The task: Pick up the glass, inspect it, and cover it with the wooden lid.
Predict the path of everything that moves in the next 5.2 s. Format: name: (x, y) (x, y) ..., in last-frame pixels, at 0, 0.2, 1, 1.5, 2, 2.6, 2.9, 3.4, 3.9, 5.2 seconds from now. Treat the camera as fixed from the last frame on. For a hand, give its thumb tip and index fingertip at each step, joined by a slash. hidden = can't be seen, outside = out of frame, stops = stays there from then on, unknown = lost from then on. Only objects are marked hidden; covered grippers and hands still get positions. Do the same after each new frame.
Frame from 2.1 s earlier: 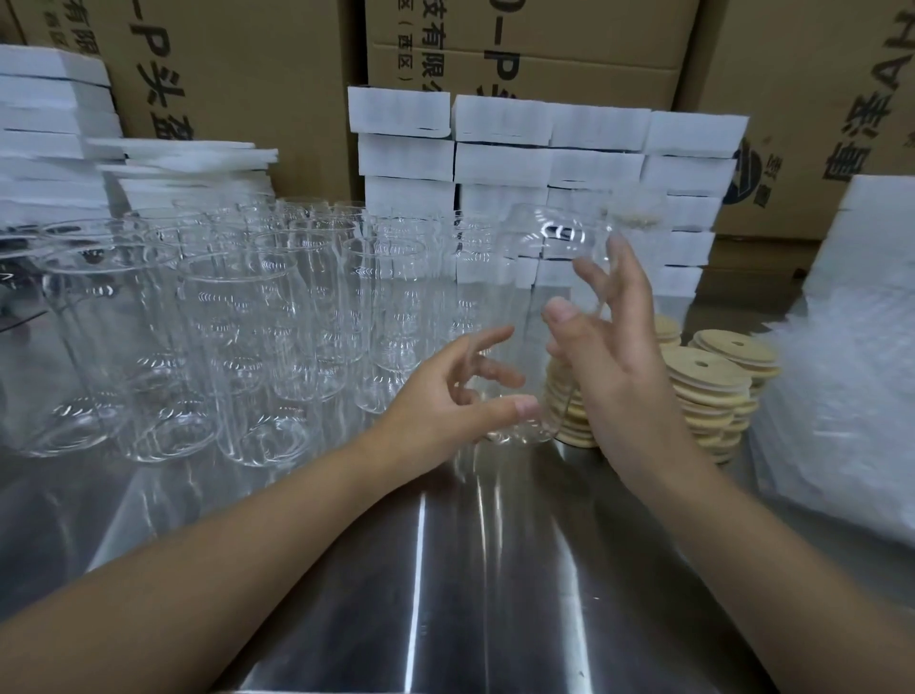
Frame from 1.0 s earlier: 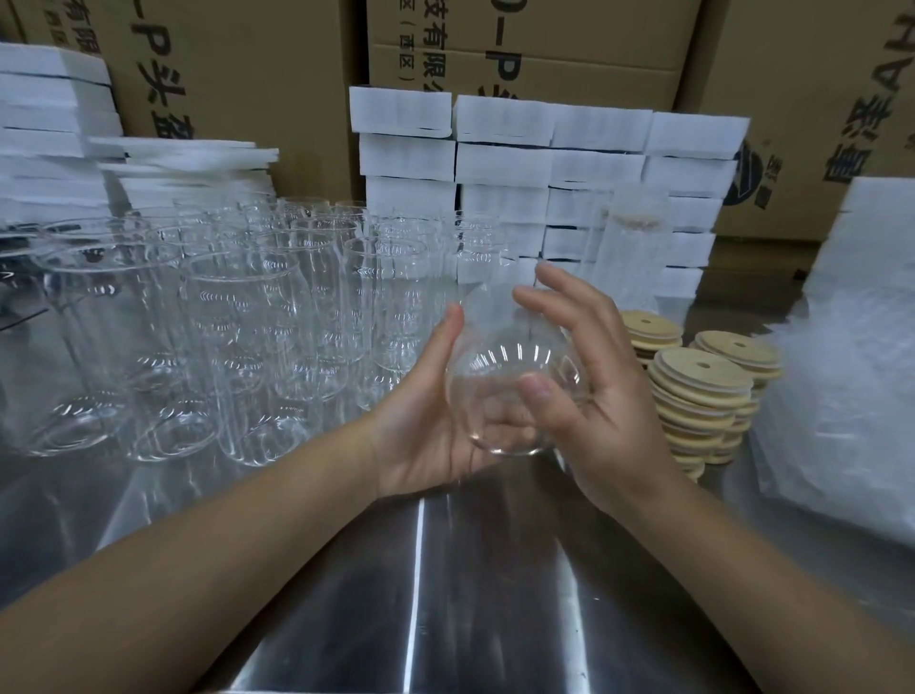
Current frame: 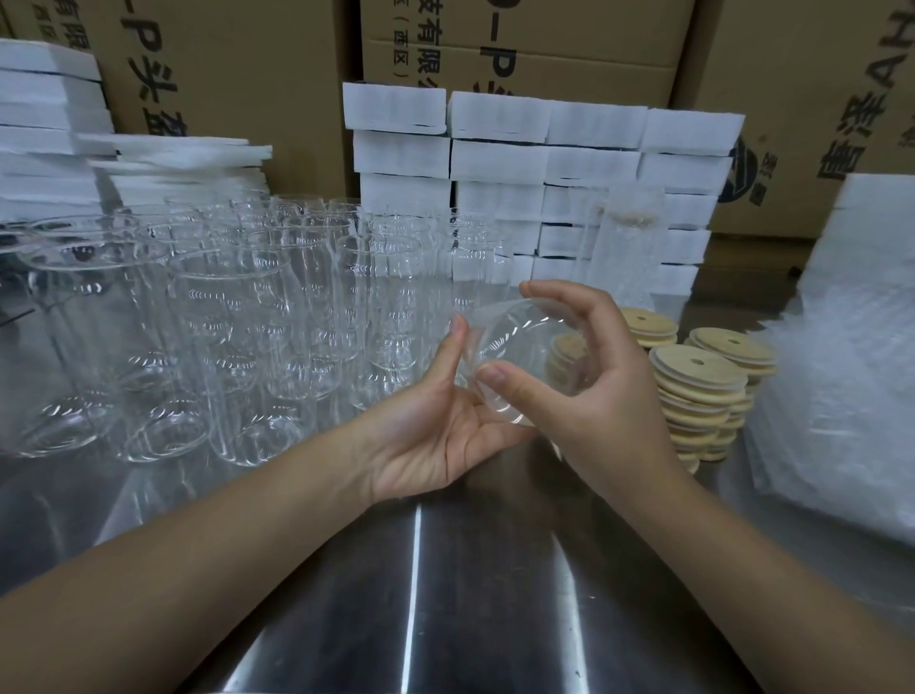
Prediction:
clear glass tumbler: (526, 358) (530, 361) (526, 360) (518, 332) (587, 316) (597, 305) (595, 298) (593, 304) (579, 327) (478, 346)
left hand: (473, 307)/(564, 364) (476, 313)/(572, 371) (477, 317)/(556, 376) (461, 306)/(534, 303) (568, 460)/(534, 319) (564, 401)/(562, 326) (527, 352)/(583, 367) (503, 329)/(581, 389) (502, 343)/(579, 434) (521, 372)/(457, 294)
right hand: (485, 368)/(522, 285) (498, 350)/(526, 288) (550, 305)/(526, 283) (555, 314)/(558, 257) (562, 309)/(654, 234) (575, 304)/(629, 234) (573, 312)/(624, 233) (593, 296)/(593, 254) (616, 279)/(584, 265) (659, 261)/(676, 274)

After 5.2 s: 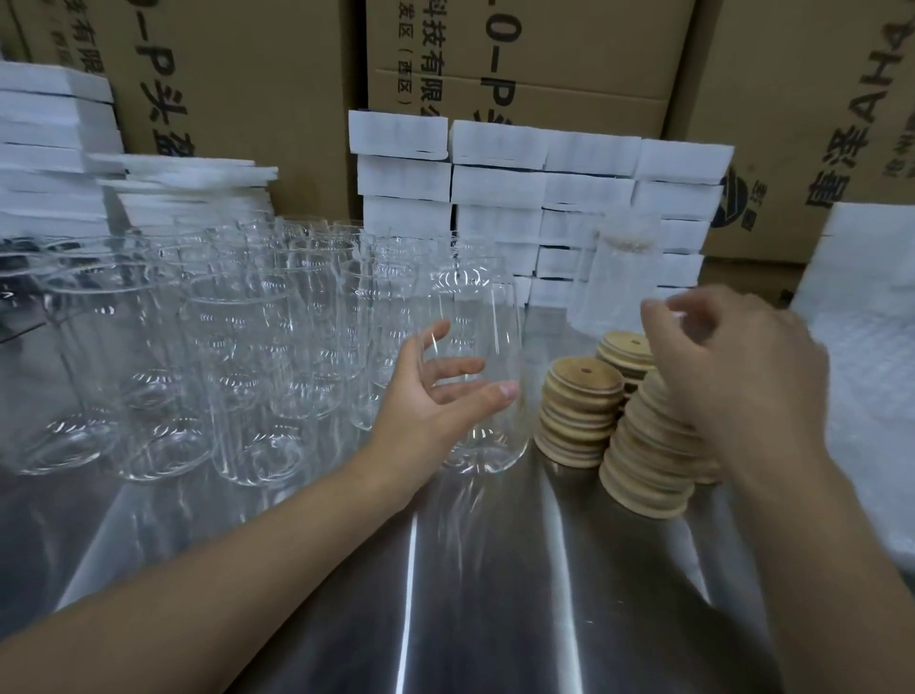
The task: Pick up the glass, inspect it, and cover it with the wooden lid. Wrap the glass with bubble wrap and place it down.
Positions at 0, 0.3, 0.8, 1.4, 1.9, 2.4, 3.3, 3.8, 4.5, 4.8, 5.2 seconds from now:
clear glass tumbler: (478, 369) (485, 373) (492, 380) (505, 394) (533, 409) (542, 412) (537, 416) (533, 412) (519, 382) (463, 330) (462, 332)
round wooden lid: (678, 389) (673, 390) (690, 347) (651, 302) (609, 303) (602, 329) (596, 340) (581, 321) (552, 277) (462, 211) (460, 217)
bubble wrap pouch: hidden hidden hidden hidden hidden hidden hidden outside (822, 234) (605, 381) (519, 492)
left hand: (520, 396)/(458, 317) (515, 402)/(465, 325) (531, 412)/(471, 326) (542, 437)/(489, 335) (568, 481)/(536, 327) (574, 488)/(546, 330) (572, 485)/(544, 329) (564, 478)/(535, 339) (552, 442)/(500, 305) (513, 383)/(421, 268) (507, 379)/(420, 266)
right hand: (653, 290)/(670, 301) (613, 367)/(669, 341) (668, 304)/(655, 283) (703, 240)/(643, 269) (617, 293)/(615, 280) (573, 316)/(564, 286) (567, 328)/(555, 287) (699, 262)/(634, 244) (819, 233)/(812, 228) (523, 363)/(505, 350) (446, 465)/(449, 471)

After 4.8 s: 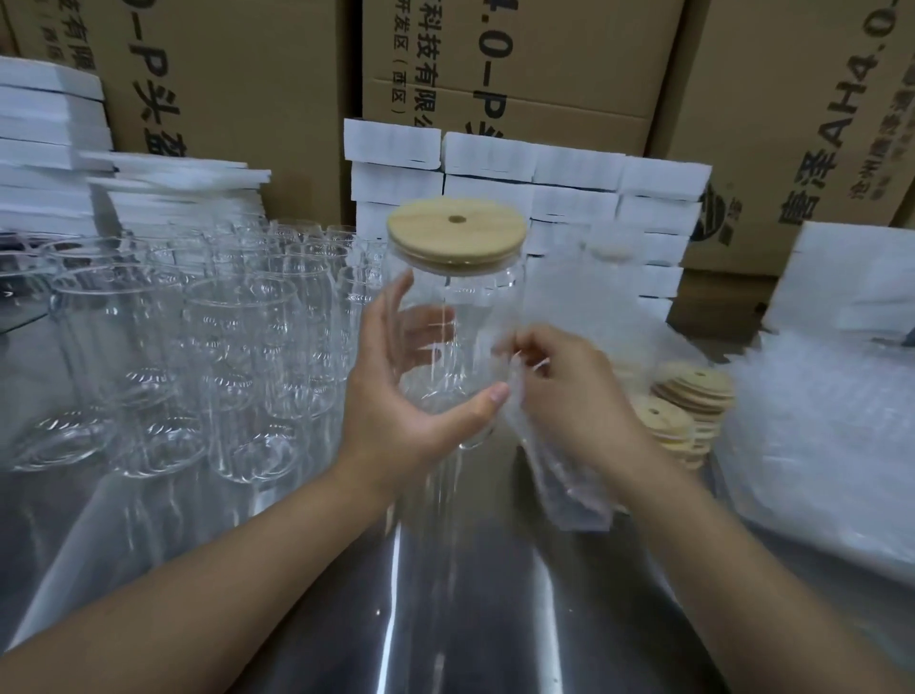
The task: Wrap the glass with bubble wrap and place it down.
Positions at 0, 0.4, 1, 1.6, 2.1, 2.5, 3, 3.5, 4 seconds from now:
clear glass tumbler: (455, 336) (454, 338) (455, 345) (434, 334) (422, 327) (424, 328) (426, 329) (438, 337) (476, 366)
round wooden lid: (457, 227) (456, 231) (455, 235) (428, 220) (412, 213) (418, 217) (420, 216) (437, 226) (492, 257)
bubble wrap pouch: (586, 386) (505, 491) (487, 466) (476, 493) (467, 485) (465, 485) (467, 472) (467, 465) (488, 435)
left hand: (501, 387)/(416, 277) (496, 383)/(415, 275) (495, 383)/(422, 279) (484, 369)/(409, 273) (472, 355)/(394, 269) (476, 361)/(396, 271) (476, 361)/(396, 268) (486, 371)/(409, 273) (509, 402)/(448, 292)
right hand: (511, 368)/(493, 356) (436, 465)/(438, 471) (436, 449)/(444, 434) (420, 478)/(462, 482) (418, 544)/(444, 497) (406, 560)/(435, 500) (462, 465)/(462, 475) (471, 448)/(466, 430) (484, 448)/(458, 374)

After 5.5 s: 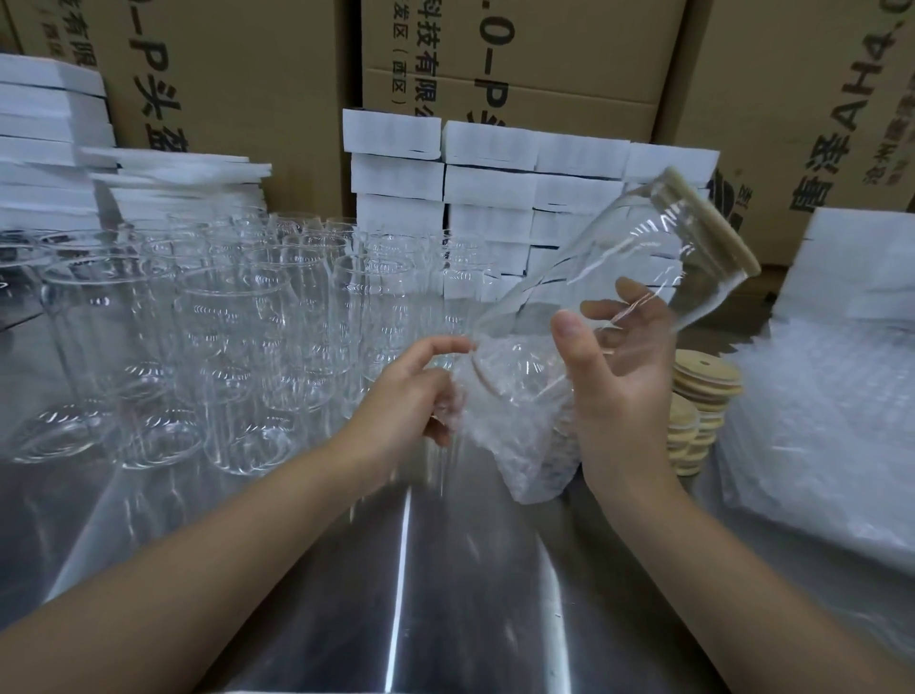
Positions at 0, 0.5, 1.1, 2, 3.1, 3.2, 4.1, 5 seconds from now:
clear glass tumbler: (608, 293) (561, 308) (539, 352) (561, 320) (427, 334) (425, 335) (536, 336) (441, 365)
round wooden lid: (711, 223) (660, 265) (583, 238) (651, 250) (395, 222) (392, 221) (583, 220) (431, 265)
bubble wrap pouch: (522, 418) (512, 429) (509, 445) (488, 409) (459, 432) (455, 440) (505, 402) (442, 338)
left hand: (444, 386)/(482, 352) (468, 406)/(461, 359) (452, 359)/(469, 400) (520, 427)/(473, 276) (432, 340)/(384, 271) (432, 339)/(384, 263) (534, 457)/(486, 331) (468, 344)/(458, 307)
right hand: (560, 318)/(607, 279) (481, 337)/(568, 289) (506, 364)/(539, 294) (530, 316)/(562, 305) (443, 422)/(492, 301) (428, 443)/(466, 329) (491, 365)/(569, 274) (478, 379)/(517, 282)

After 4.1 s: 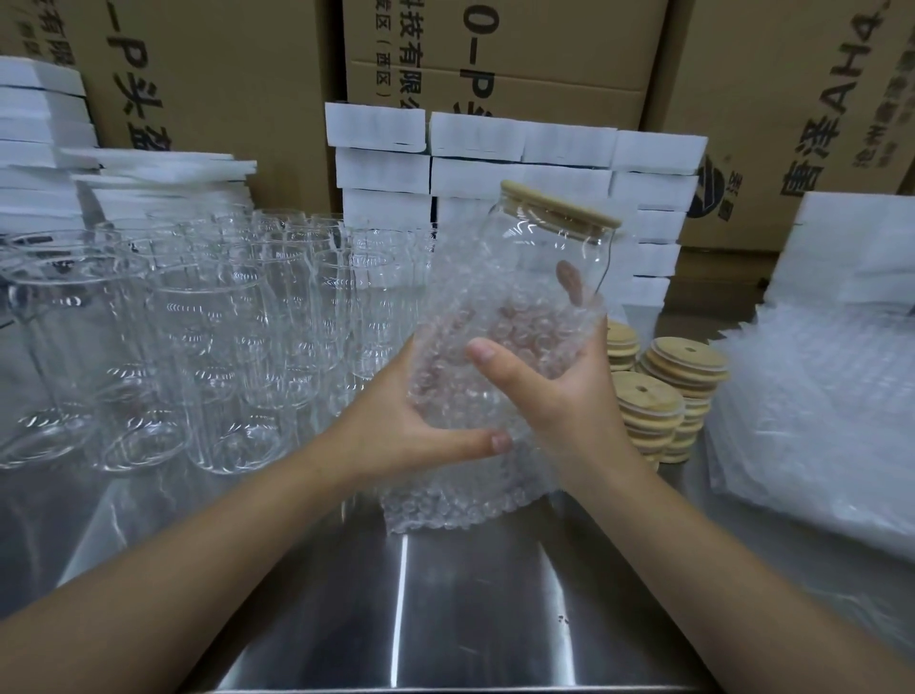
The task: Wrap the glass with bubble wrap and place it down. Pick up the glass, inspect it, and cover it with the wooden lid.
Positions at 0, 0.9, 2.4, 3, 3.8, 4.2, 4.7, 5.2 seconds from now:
clear glass tumbler: (518, 326) (420, 359) (576, 283) (587, 276) stops
round wooden lid: (560, 208) (405, 257) (588, 233) (594, 236) (604, 241) stops
bubble wrap pouch: (483, 393) (414, 330) (562, 264) (579, 259) stops
clear glass tumbler: hidden hidden (439, 314) (439, 314) (458, 307) (497, 300) (473, 341) (462, 348)
left hand: (514, 448)/(469, 323) (446, 336)/(437, 299) (476, 419)/(496, 387) (475, 409)/(490, 396) (476, 399)/(483, 397) (481, 419)/(463, 360) (474, 424)/(463, 366) (487, 434)/(459, 325)
right hand: (469, 357)/(549, 263) (455, 371)/(496, 273) (569, 246)/(625, 217) (535, 173)/(557, 135) (444, 309)/(479, 303) (480, 312)/(510, 301) (438, 343)/(487, 266) (510, 308)/(475, 269)

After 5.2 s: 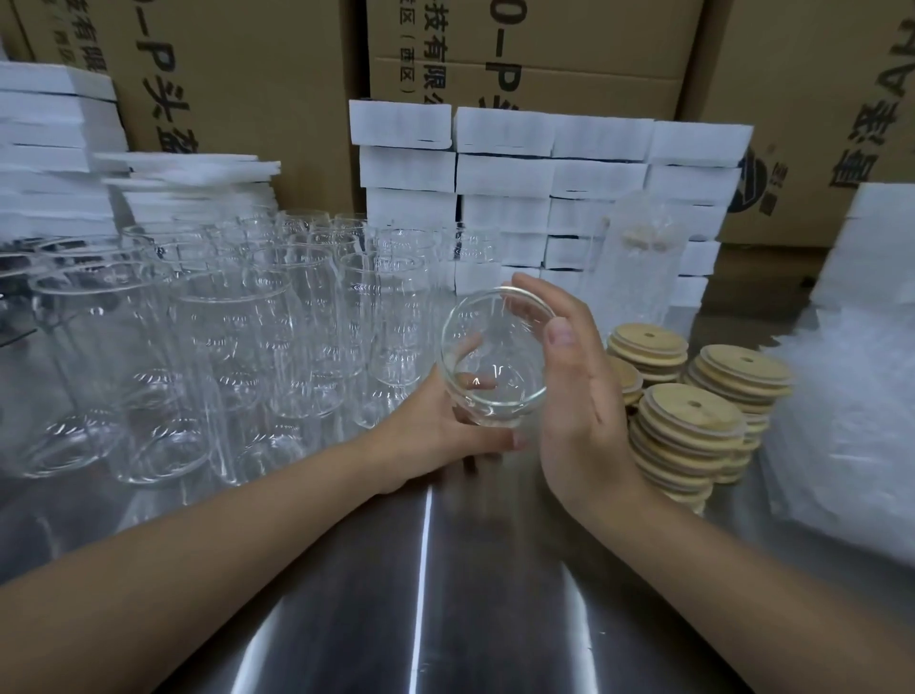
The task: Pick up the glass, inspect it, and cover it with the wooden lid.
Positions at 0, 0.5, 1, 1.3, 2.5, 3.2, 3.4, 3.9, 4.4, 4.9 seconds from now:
clear glass tumbler: (496, 358) (507, 363) (524, 359) (533, 366) (533, 353) (536, 359) (538, 356) (546, 364) (508, 375) (502, 382)
left hand: (523, 449)/(490, 331) (520, 449)/(494, 325) (519, 443)/(490, 318) (523, 446)/(494, 322) (507, 423)/(505, 353) (524, 423)/(506, 335) (525, 419)/(501, 337) (524, 433)/(519, 356) (476, 367)/(522, 386) (480, 349)/(526, 418)
right hand: (554, 318)/(514, 274) (539, 296)/(497, 287) (533, 294)/(520, 302) (516, 326)/(536, 314) (495, 373)/(507, 278) (519, 295)/(533, 288) (571, 275)/(545, 284) (612, 250)/(597, 254) (535, 303)/(549, 251) (520, 302)/(528, 280)

